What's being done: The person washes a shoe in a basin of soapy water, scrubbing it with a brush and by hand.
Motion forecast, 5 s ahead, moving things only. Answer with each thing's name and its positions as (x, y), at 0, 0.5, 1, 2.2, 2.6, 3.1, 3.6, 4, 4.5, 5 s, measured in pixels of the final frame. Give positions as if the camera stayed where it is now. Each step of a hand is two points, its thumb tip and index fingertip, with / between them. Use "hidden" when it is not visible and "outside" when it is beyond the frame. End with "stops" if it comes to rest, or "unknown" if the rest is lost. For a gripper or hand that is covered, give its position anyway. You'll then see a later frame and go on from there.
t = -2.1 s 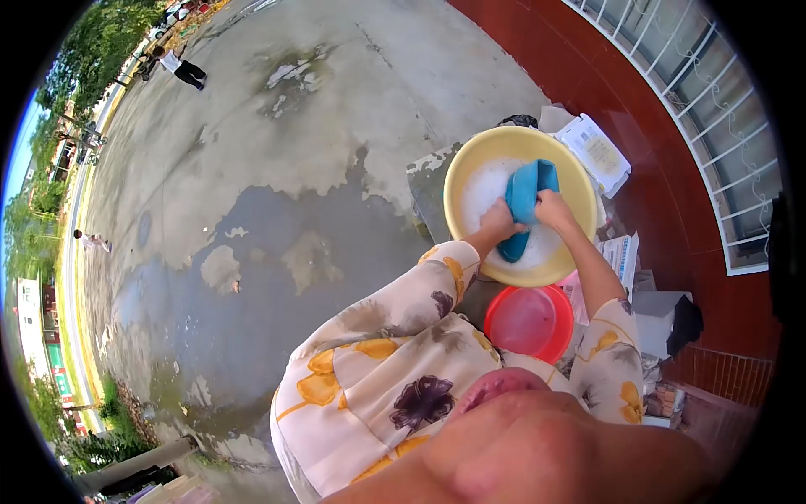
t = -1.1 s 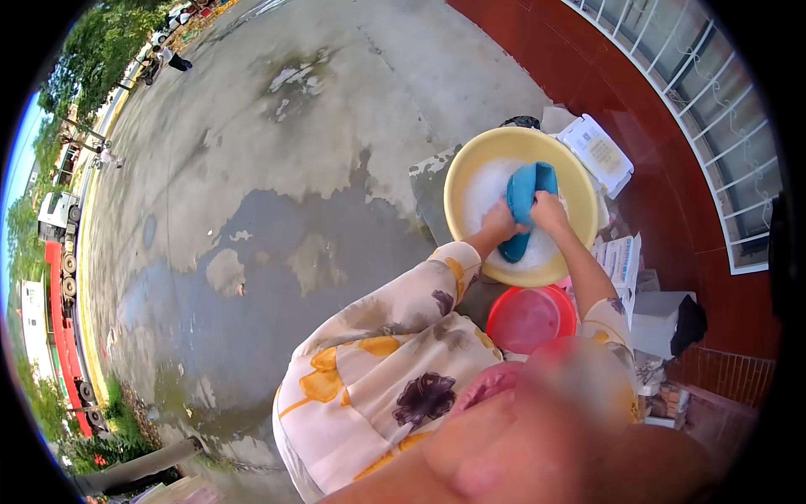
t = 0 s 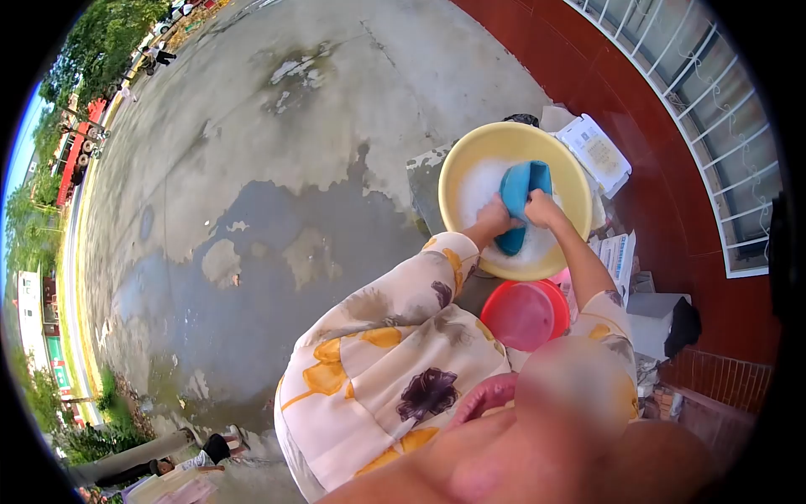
teal rubber boot: (516, 199) (520, 200) (520, 200) (525, 188) (527, 188) (526, 176) (532, 186) (526, 194) (517, 185) (522, 184)
left hand: (521, 218)/(499, 194) (521, 219)/(500, 193) (522, 217)/(500, 192) (526, 220)/(503, 192) (525, 218)/(504, 188) (518, 212)/(505, 178) (513, 211)/(508, 167) (498, 202)/(504, 162) (496, 204)/(496, 161) (495, 202)/(495, 158)
right hand: (528, 194)/(529, 196) (533, 205)/(534, 205) (528, 204)/(535, 202) (537, 194)/(538, 190) (543, 195)/(544, 194) (547, 190)/(549, 187) (546, 191)/(549, 192) (535, 193)/(541, 193) (522, 186)/(531, 181) (526, 185)/(532, 181)

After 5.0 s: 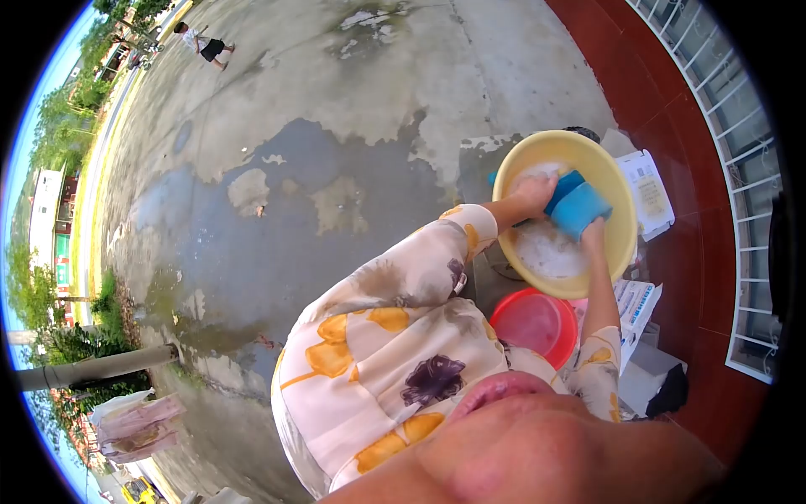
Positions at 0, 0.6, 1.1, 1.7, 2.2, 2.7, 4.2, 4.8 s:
left hand: (540, 213)/(553, 169) (542, 212)/(555, 169) (541, 216)/(556, 171) (542, 214)/(561, 173) (559, 217)/(566, 183) (560, 190)/(558, 203) stops
right hand: (574, 205)/(581, 202) (569, 213)/(576, 208) (567, 224)/(574, 221) (581, 227)/(582, 227) (578, 233)/(579, 230) (581, 229)/(582, 227) (574, 237)/(568, 240) (579, 238)/(577, 234)

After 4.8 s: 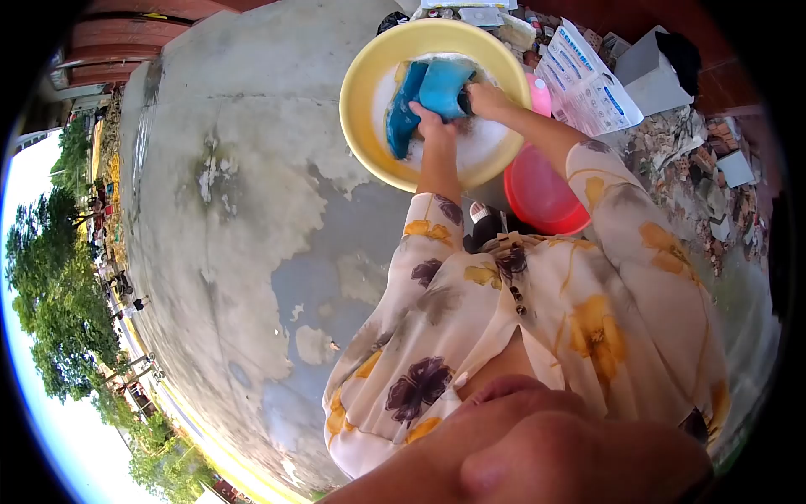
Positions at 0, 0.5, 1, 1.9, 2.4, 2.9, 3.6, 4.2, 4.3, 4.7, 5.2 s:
light blue scrub brush: (467, 98) (468, 121) (466, 110) (464, 121) (470, 114) (461, 100) (469, 114) (467, 106) (468, 108) (471, 114) (471, 117)
left hand: (406, 97)/(429, 98) (419, 96)/(443, 85) (416, 98)/(433, 88) (404, 105)/(422, 104) (415, 102)/(431, 101) (409, 107)/(428, 103) (407, 109)/(428, 102) (411, 103)/(433, 95) (411, 102)/(433, 98) (405, 108)/(426, 106) (406, 105)/(426, 101)
right hand: (468, 98)/(464, 96) (467, 115)/(462, 119) (469, 116)/(462, 112) (450, 110)/(444, 116) (450, 110)/(441, 114) (452, 100)/(453, 100) (455, 115)/(450, 120) (458, 109)/(457, 109) (448, 100)/(454, 96) (456, 113)/(456, 120) (455, 116)/(447, 120)

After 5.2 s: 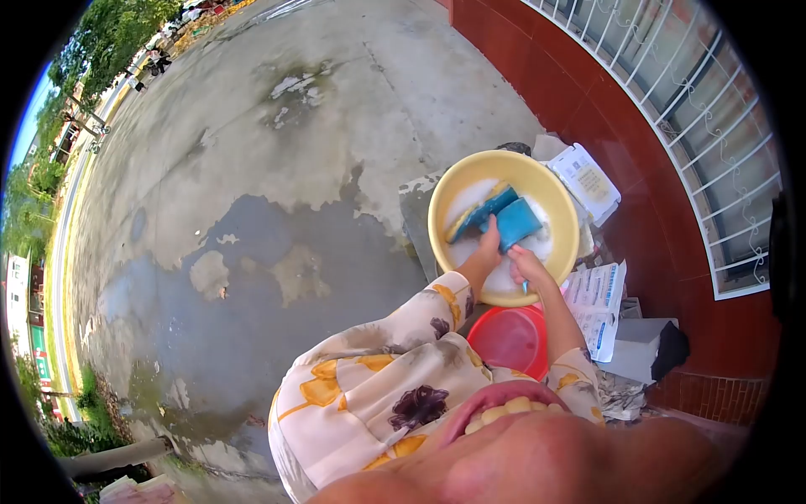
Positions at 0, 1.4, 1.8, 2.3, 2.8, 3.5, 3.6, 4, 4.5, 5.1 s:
right hand: (510, 248)/(501, 245) (520, 235)/(520, 232) (522, 231)/(523, 228) (520, 233)/(518, 232) (524, 235)/(522, 235) (517, 240)/(515, 240) (512, 250)/(507, 251) (520, 244)/(516, 237) (514, 258)/(516, 242) (516, 258)/(513, 244)

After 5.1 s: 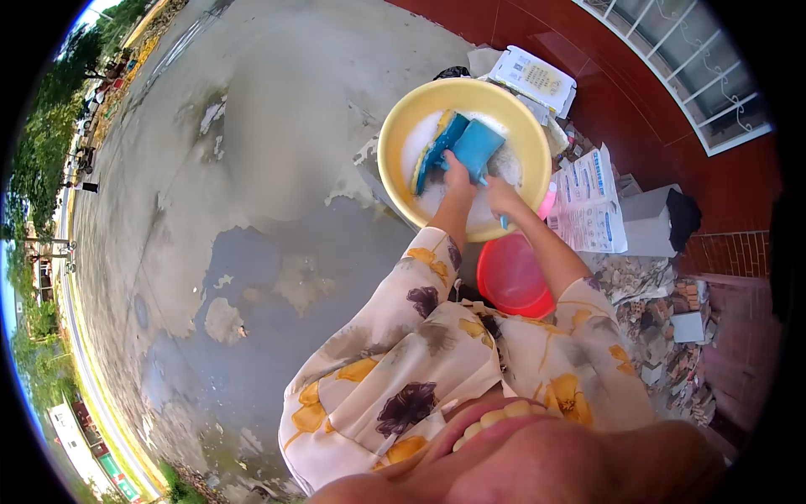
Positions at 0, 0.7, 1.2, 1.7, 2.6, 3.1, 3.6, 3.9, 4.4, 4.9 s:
right hand: (488, 191)/(481, 178) (483, 167)/(484, 164) (486, 172)/(486, 171) (483, 167)/(485, 165) (493, 176)/(492, 160) (488, 173)/(482, 174) (477, 180)/(476, 185) (480, 160)/(482, 160) (475, 163)/(481, 159) (477, 166)/(478, 164)

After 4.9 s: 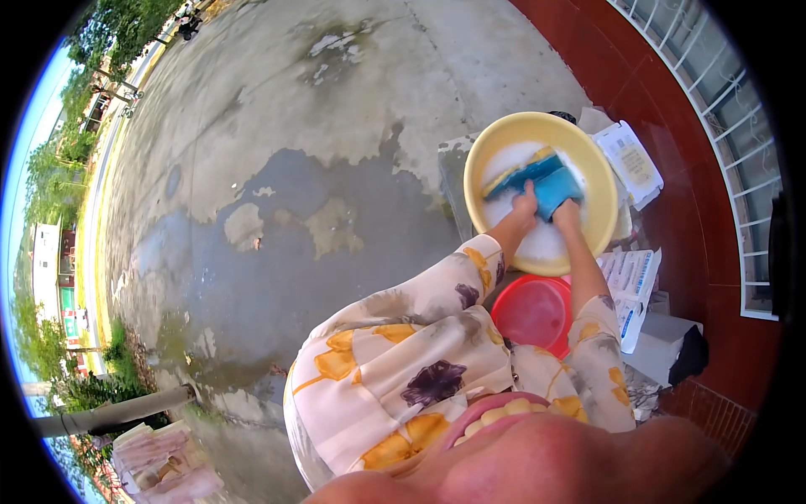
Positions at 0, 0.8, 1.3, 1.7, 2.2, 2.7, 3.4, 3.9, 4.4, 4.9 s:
left hand: (527, 175)/(523, 192) (530, 177)/(526, 193) (529, 175)/(525, 189) (529, 175)/(532, 188) (530, 173)/(533, 185) (535, 184)/(542, 194) (535, 176)/(541, 185) (539, 180)/(543, 190) stops
right hand: (551, 204)/(553, 203) (550, 205)/(553, 206) (547, 201)/(556, 206) (559, 214)/(557, 214) (563, 212)/(563, 209) (549, 223)/(546, 214) (553, 221)/(549, 210) (559, 227)/(562, 217) (552, 226)/(553, 213) (564, 239)/(561, 225)

